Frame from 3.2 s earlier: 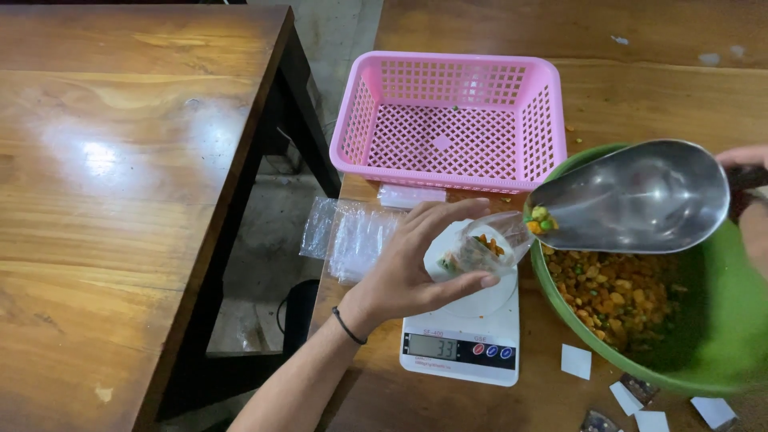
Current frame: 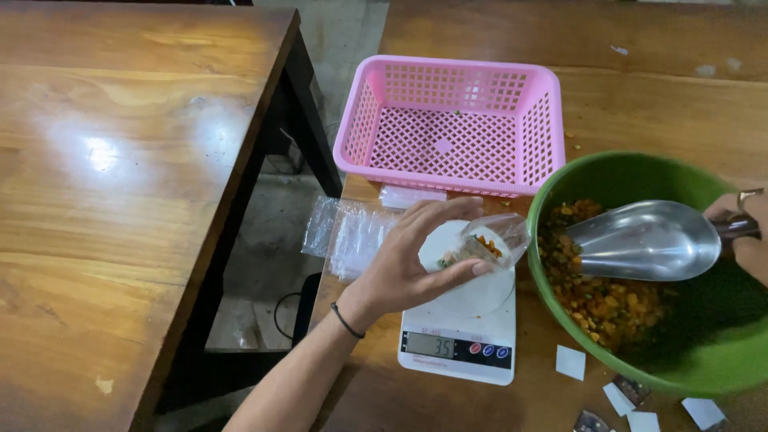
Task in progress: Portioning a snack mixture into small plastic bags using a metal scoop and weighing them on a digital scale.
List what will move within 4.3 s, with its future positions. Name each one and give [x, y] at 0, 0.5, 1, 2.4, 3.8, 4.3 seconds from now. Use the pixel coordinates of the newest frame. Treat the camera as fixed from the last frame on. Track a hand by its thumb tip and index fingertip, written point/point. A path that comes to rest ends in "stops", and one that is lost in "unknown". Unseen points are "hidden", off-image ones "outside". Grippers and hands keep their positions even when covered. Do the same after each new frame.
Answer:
metal scoop: [650, 241] [649, 241] [648, 241] hidden [636, 248] [636, 248]
small plastic bag of snack mix: [487, 246] [469, 246] [487, 245] [467, 225] [387, 74] [396, 75]
left hand: [483, 270]/[480, 204] [483, 272]/[477, 201] [473, 258]/[468, 195] [472, 262]/[464, 188] [392, 110]/[378, 35] [387, 83]/[384, 60]

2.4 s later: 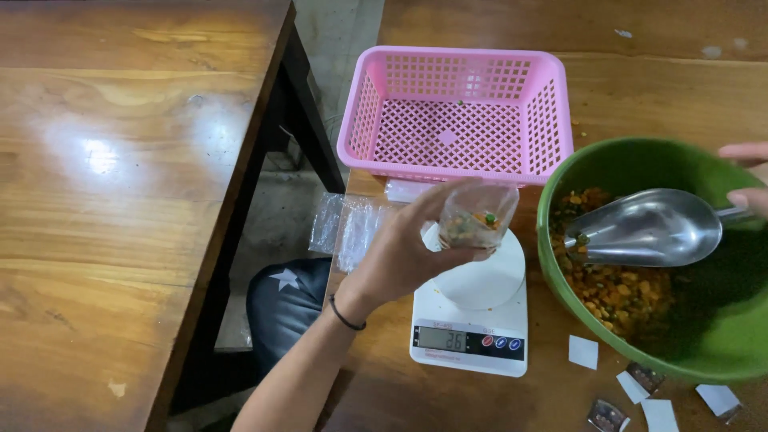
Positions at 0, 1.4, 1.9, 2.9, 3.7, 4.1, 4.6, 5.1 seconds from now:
small plastic bag of snack mix: [476, 218] [387, 68] [396, 69] [410, 69] stops
empty clear plastic bag: hidden hidden hidden [361, 246] [448, 176] [570, 249] [586, 273] [605, 257]
left hand: [480, 255]/[468, 179] [390, 101]/[373, 22] [384, 73]/[381, 49] [359, 251]/[331, 214] [428, 199]/[452, 205] [513, 219]/[525, 224] [515, 217]/[503, 178] [497, 242]/[513, 226]

